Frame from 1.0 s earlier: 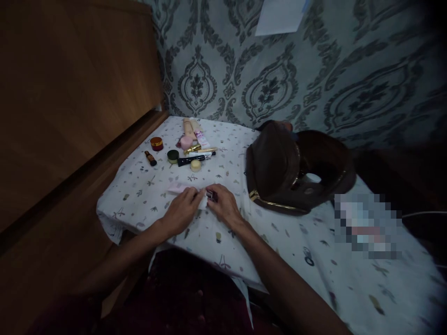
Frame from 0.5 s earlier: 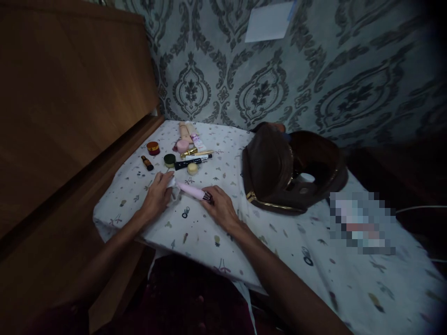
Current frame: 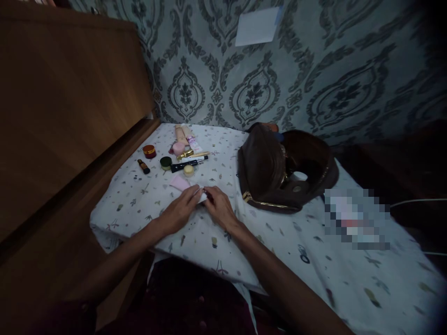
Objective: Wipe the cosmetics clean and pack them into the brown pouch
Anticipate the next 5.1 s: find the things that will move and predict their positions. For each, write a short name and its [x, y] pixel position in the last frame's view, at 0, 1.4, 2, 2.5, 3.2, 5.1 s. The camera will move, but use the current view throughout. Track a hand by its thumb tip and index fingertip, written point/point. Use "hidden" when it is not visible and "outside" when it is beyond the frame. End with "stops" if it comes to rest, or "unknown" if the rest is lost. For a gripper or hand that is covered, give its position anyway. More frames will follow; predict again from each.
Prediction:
pale pink cosmetic tube: [184, 185] [190, 183] [189, 169] [230, 180] [395, 106] hidden
white cleaning wipe: [202, 197] [171, 172] [193, 190] [209, 183] [303, 149] [294, 149]
left hand: [191, 203]/[203, 191] [182, 175]/[179, 174] [208, 183]/[199, 184] [220, 189]/[215, 173] [309, 153]/[304, 145] [299, 153]/[290, 153]
right hand: [203, 197]/[199, 192] [196, 195]/[196, 189] [201, 199]/[199, 183] [257, 182]/[259, 162] outside [290, 137]/[280, 133]

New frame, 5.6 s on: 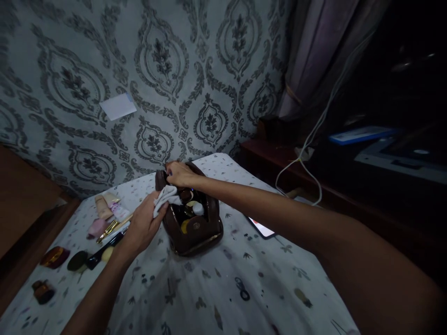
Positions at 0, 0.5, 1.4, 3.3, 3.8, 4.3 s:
white cleaning wipe: [166, 196] [140, 203] [82, 276] [56, 253] hidden hidden
left hand: [167, 203]/[169, 199] [142, 205]/[144, 200] [85, 272]/[99, 270] [61, 251]/[61, 244] [73, 234]/[75, 226] [99, 224]/[98, 219]

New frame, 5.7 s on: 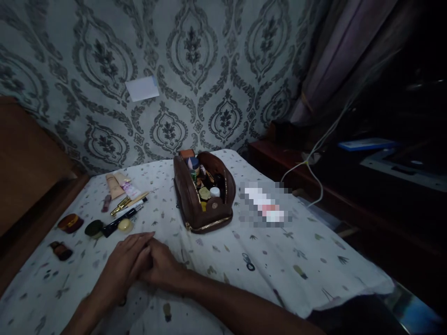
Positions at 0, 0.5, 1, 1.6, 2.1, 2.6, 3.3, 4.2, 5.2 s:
white cleaning wipe: hidden [135, 241] [132, 237] [125, 241] [118, 244] [123, 252] [113, 246] [125, 261] [114, 251]
round pink jar: hidden [145, 249] [145, 236] [150, 251] [134, 252] [134, 256] [132, 253] [138, 252] [130, 252]
left hand: [146, 247]/[155, 235] [137, 236]/[143, 229] [147, 244]/[137, 222] [140, 256]/[148, 238] [106, 241]/[125, 230] [113, 248]/[135, 241] [112, 251]/[121, 231] [136, 258]/[137, 240] [118, 248]/[122, 231]
right hand: [131, 274]/[130, 245] [137, 270]/[138, 239] [138, 258]/[143, 226] [137, 262]/[139, 249] [127, 267]/[134, 242] [125, 267]/[134, 248] [130, 250]/[132, 246] [135, 246]/[134, 246] [131, 254]/[131, 247]

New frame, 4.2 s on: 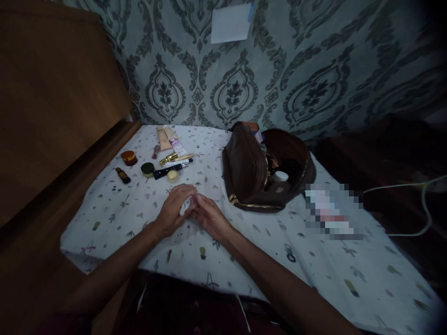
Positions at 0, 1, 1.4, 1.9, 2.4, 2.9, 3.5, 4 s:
white cleaning wipe: [186, 205] [177, 193] [179, 198] [179, 196] [193, 205] [179, 195] [187, 201] [188, 202]
left hand: [194, 206]/[199, 192] [181, 192]/[185, 180] [181, 194]/[189, 190] [183, 188]/[188, 193] [195, 207]/[204, 197] [181, 189]/[186, 193] [191, 200]/[193, 203] [191, 200]/[193, 201]
right hand: [197, 196]/[190, 196] [191, 201]/[186, 195] [188, 207]/[189, 199] [181, 214]/[186, 201] [189, 211]/[193, 204] [180, 215]/[188, 202] [183, 217]/[186, 201] [185, 214]/[188, 210]

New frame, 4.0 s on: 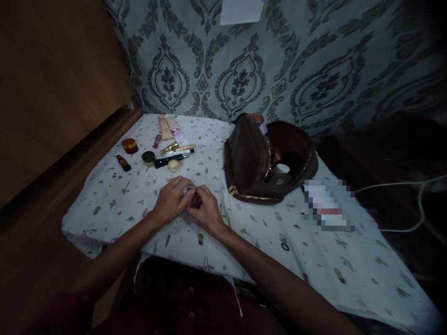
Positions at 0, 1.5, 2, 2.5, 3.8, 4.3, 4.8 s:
white cleaning wipe: [189, 190] hidden [189, 179] [199, 182] stops
round pink jar: [194, 198] [183, 196] [192, 193] [310, 148] [271, 143] stops
right hand: [186, 202]/[189, 198] [177, 208]/[186, 180] [182, 206]/[191, 183] [301, 160]/[310, 139] [272, 152]/[271, 142] [270, 153]/[268, 142] [269, 149]/[267, 143]

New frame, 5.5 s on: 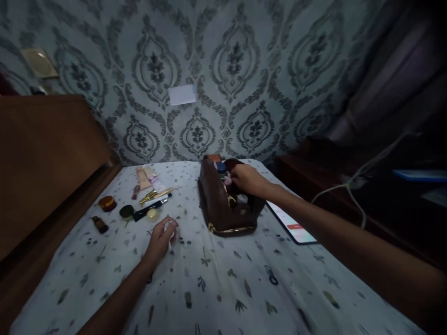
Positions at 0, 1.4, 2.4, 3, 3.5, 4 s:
white cleaning wipe: [169, 229] [109, 198] [163, 242] [147, 242] [147, 247] [148, 237]
round amber jar: [107, 203] [100, 204] [166, 253] [156, 254] [157, 257] hidden
left hand: [177, 221]/[177, 228] [115, 199]/[112, 198] [167, 237]/[165, 239] [151, 224]/[153, 229] [152, 226]/[153, 237] [172, 257]/[177, 244]
right hand: [233, 177]/[232, 181] [160, 250]/[158, 255] [155, 261]/[155, 238] [152, 269]/[156, 230] [152, 268]/[151, 245] [159, 264]/[158, 256]

